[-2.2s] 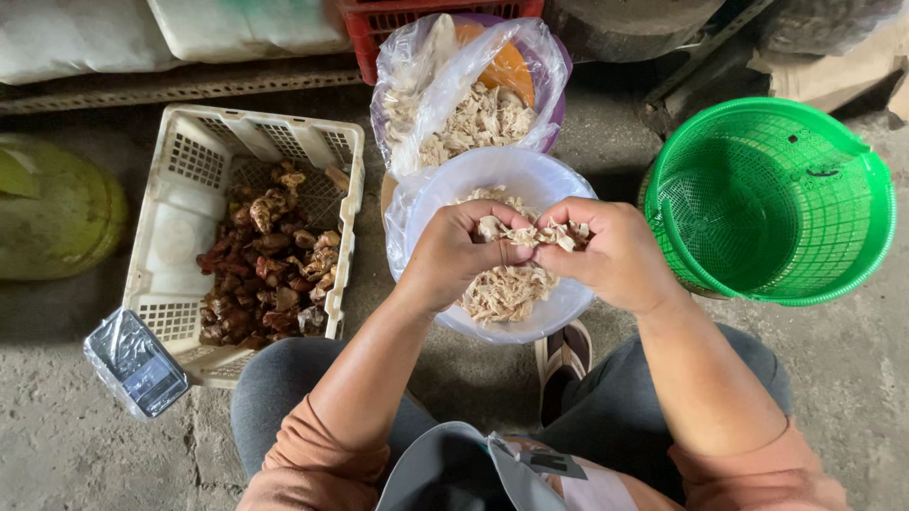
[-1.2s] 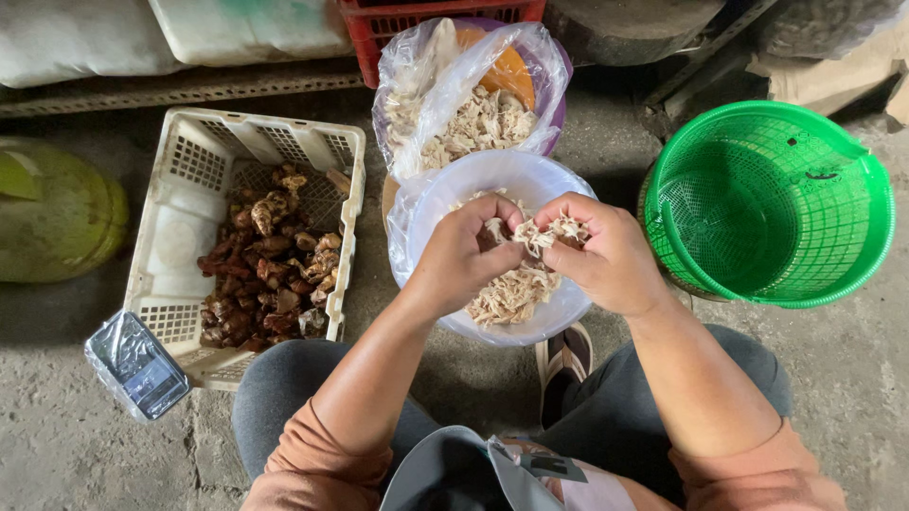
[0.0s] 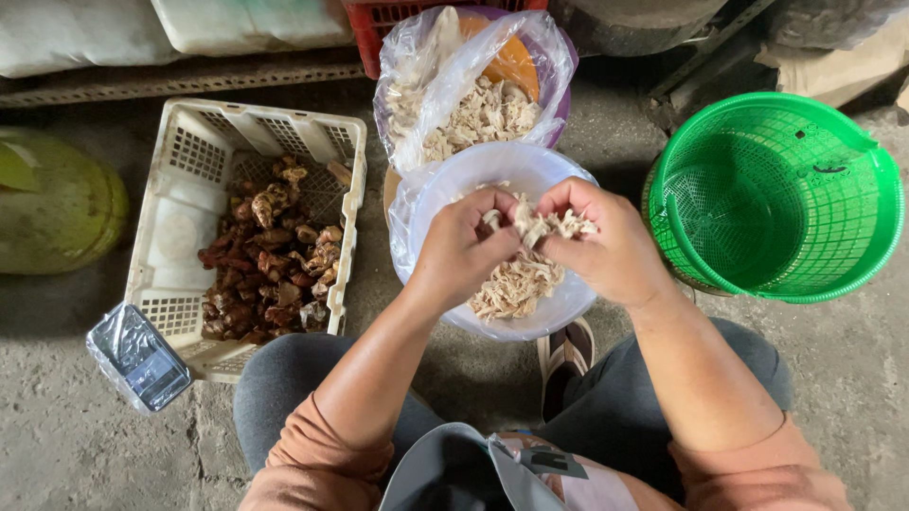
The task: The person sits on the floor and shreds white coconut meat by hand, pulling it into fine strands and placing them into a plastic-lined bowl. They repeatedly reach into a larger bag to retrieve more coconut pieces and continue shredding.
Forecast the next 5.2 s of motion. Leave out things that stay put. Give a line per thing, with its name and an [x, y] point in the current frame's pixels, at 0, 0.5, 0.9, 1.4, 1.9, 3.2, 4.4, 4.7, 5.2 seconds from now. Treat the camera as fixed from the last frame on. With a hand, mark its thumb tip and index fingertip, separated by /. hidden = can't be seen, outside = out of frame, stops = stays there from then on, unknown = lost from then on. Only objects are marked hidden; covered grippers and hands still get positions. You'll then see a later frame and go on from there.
fibrous white coconut piece: [534, 224] [581, 209] [511, 211] [521, 212] [521, 220] [528, 227] [528, 223] [542, 223] [539, 219]
left hand: [520, 233]/[518, 223] [494, 223]/[497, 199] [504, 231]/[509, 193] [512, 229]/[509, 205] [526, 245]/[516, 208] [525, 240]/[521, 220] [523, 228]/[524, 217] [527, 238]/[528, 217] [529, 231]/[526, 215]
right hand: [540, 240]/[540, 219] [555, 214]/[580, 200] [522, 235]/[524, 199] [557, 202]/[547, 189] [542, 232]/[532, 194] [550, 219]/[547, 212] [540, 242]/[534, 208] [563, 212]/[550, 196] [552, 230]/[545, 207]

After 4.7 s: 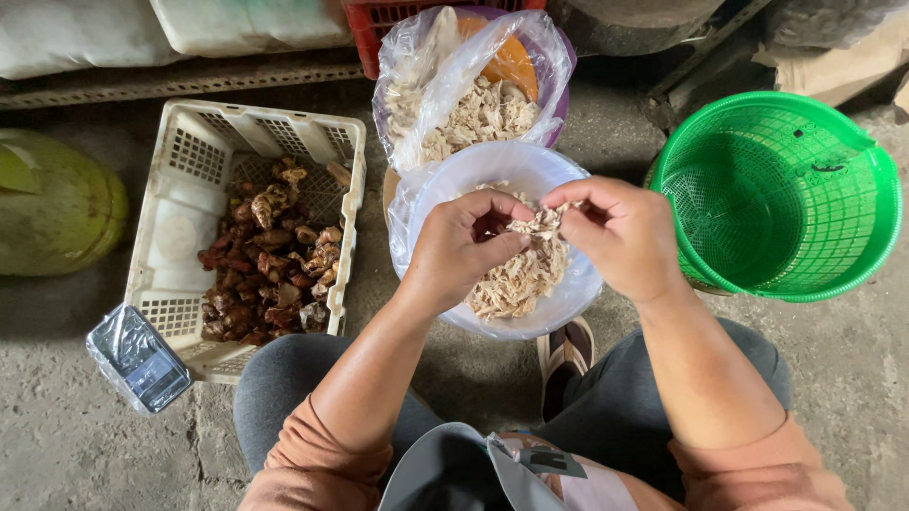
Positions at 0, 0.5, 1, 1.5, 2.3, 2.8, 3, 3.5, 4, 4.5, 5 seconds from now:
fibrous white coconut piece: [541, 223] [538, 219] [549, 218] [538, 210] [533, 222] [570, 208] [552, 216] [535, 229] hidden hidden hidden
left hand: [526, 238]/[527, 217] [528, 231]/[525, 215] [537, 244]/[535, 211] [529, 228]/[526, 215] [527, 240]/[521, 224] [499, 231]/[509, 215] [523, 235]/[512, 217] [524, 245]/[531, 219] [501, 236]/[508, 218] [541, 258]/[515, 256] [551, 242]/[545, 221]
right hand: [562, 212]/[548, 196] [551, 230]/[544, 207] [552, 226]/[555, 210] [558, 216]/[566, 206] [543, 233]/[543, 208] [579, 204]/[579, 212] [554, 222]/[562, 219] [529, 239]/[543, 226] [556, 274]/[537, 259] [520, 115]/[506, 111] [440, 33]/[432, 2]

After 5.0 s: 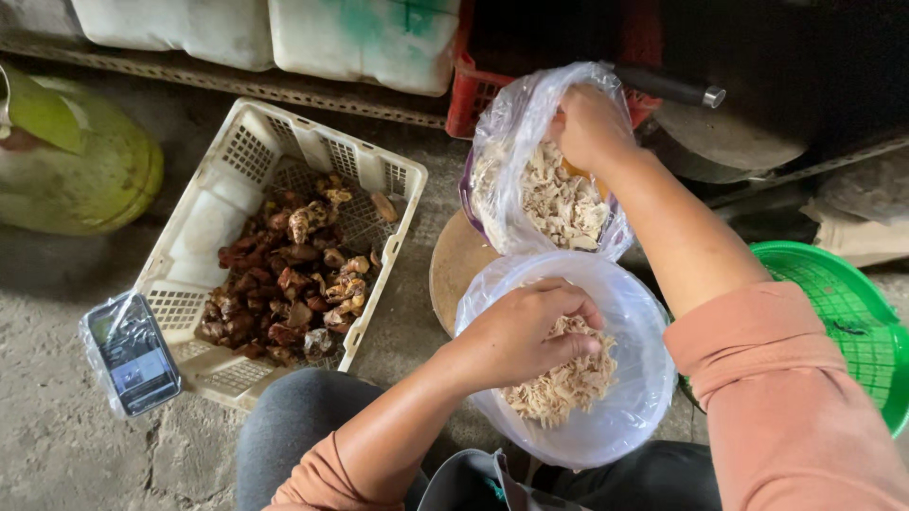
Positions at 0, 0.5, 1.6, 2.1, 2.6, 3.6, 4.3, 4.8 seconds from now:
large white coconut chunk: hidden hidden [620, 152] [582, 286] [586, 315] [570, 326] stops
left hand: [594, 352]/[591, 327] [602, 346]/[597, 323] [592, 310]/[579, 261] [560, 258]/[568, 233] [575, 333]/[578, 300] [564, 341]/[560, 314] [566, 350]/[557, 326] [569, 350]/[569, 319]
right hand: [528, 115]/[527, 86] [494, 168]/[502, 110] [596, 152]/[582, 115] [594, 320]/[563, 257] [596, 328]/[592, 298] [577, 342]/[588, 314] [586, 345]/[580, 313] [580, 337]/[583, 323]

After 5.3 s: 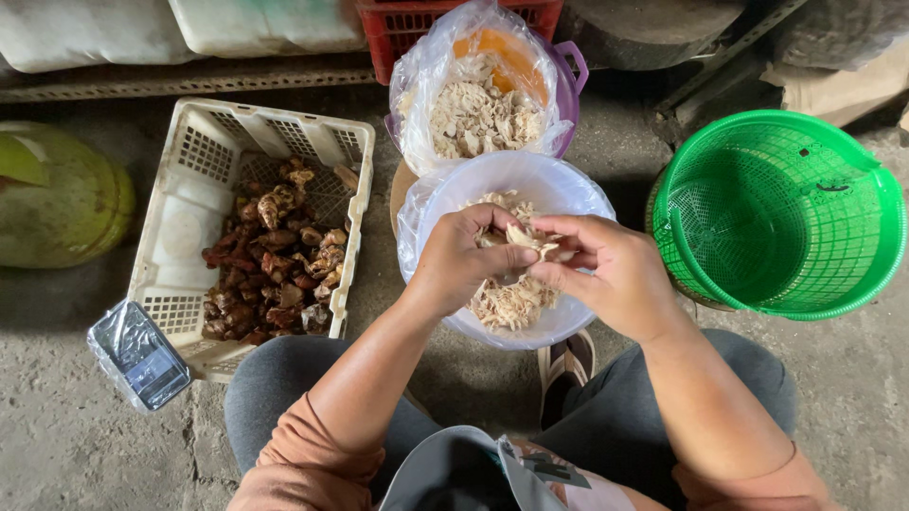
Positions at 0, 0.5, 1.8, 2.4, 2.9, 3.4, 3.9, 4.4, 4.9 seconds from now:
large white coconut chunk: [528, 240] [528, 239] [532, 238] [541, 237] [549, 235] [536, 235] [530, 241] [544, 235] [547, 230]
left hand: [530, 251]/[519, 238] [531, 260]/[522, 243] [536, 253]/[534, 234] [531, 246]/[527, 241] [537, 258]/[529, 251] [534, 247]/[533, 218] [541, 257]/[532, 243] [528, 240]/[522, 237] [525, 243]/[516, 242]
right hand: [542, 271]/[539, 225] [546, 252]/[551, 228] [545, 253]/[547, 239] [558, 240]/[559, 229] [566, 224]/[551, 221] [555, 248]/[549, 230] [544, 268]/[542, 244] [564, 244]/[563, 233] [571, 239]/[574, 226]

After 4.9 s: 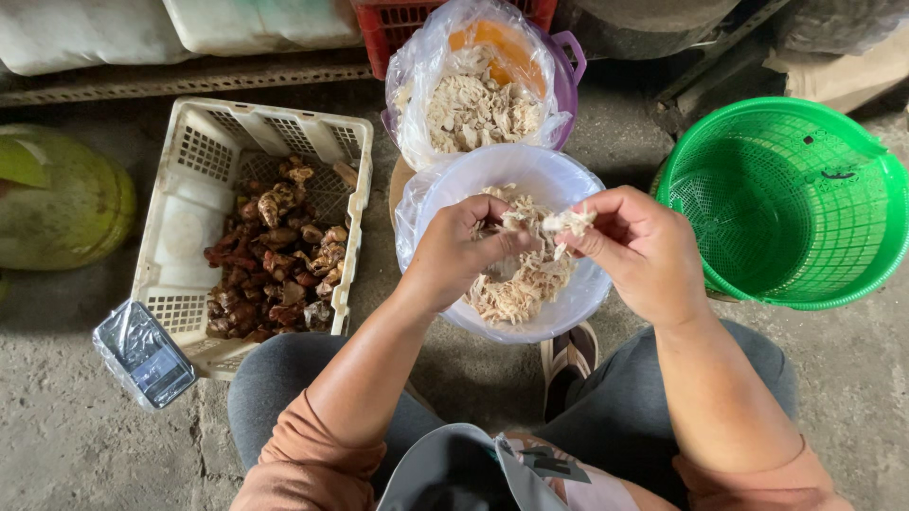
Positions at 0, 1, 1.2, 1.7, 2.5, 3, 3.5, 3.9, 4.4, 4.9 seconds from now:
large white coconut chunk: [547, 223] [530, 223] [517, 227] [526, 229] [522, 220] [524, 233] [524, 231] [524, 234] [519, 231] [532, 229]
left hand: [525, 236]/[516, 235] [506, 254]/[520, 203] [517, 248]/[512, 199] [523, 244]/[521, 215] [521, 231]/[510, 215] [533, 246]/[525, 235] [538, 248]/[529, 240] [541, 252]/[524, 245] [525, 244]/[522, 223] [525, 245]/[527, 219]
right hand: [571, 231]/[573, 218] [555, 237]/[577, 220] [547, 243]/[548, 210] [551, 243]/[549, 224] [555, 236]/[548, 218] [558, 241]/[556, 226] [555, 243]/[552, 229] [559, 246]/[553, 236] [541, 265]/[541, 219] [574, 227]/[575, 213]

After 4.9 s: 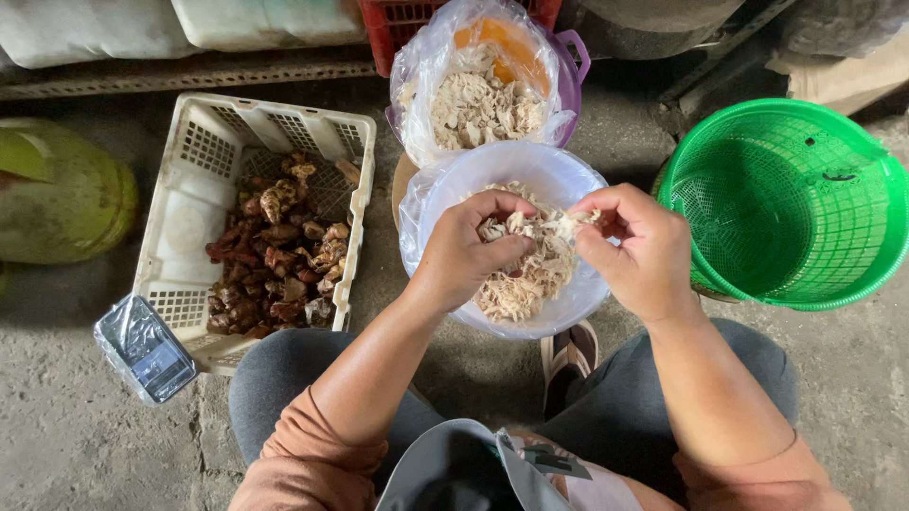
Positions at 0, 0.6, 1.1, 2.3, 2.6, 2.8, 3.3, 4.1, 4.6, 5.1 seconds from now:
large white coconut chunk: [534, 227] [531, 232] [524, 236] [515, 229] [528, 229] [549, 216] [527, 230] [535, 237] [537, 231] [547, 229]
left hand: [527, 243]/[530, 218] [529, 237]/[528, 227] [523, 227]/[529, 221] [518, 236]/[528, 213] [525, 245]/[524, 224] [530, 243]/[529, 224] [536, 255]/[530, 225] [543, 264]/[533, 235] [539, 259]/[532, 233] [547, 246]/[542, 235]
right hand: [576, 226]/[577, 211] [555, 246]/[553, 226] [536, 261]/[544, 207] [529, 256]/[537, 214] [542, 253]/[547, 224] [571, 218]/[567, 199] [548, 252]/[549, 234] [547, 261]/[548, 236] [559, 246]/[560, 225] [553, 254]/[556, 226]

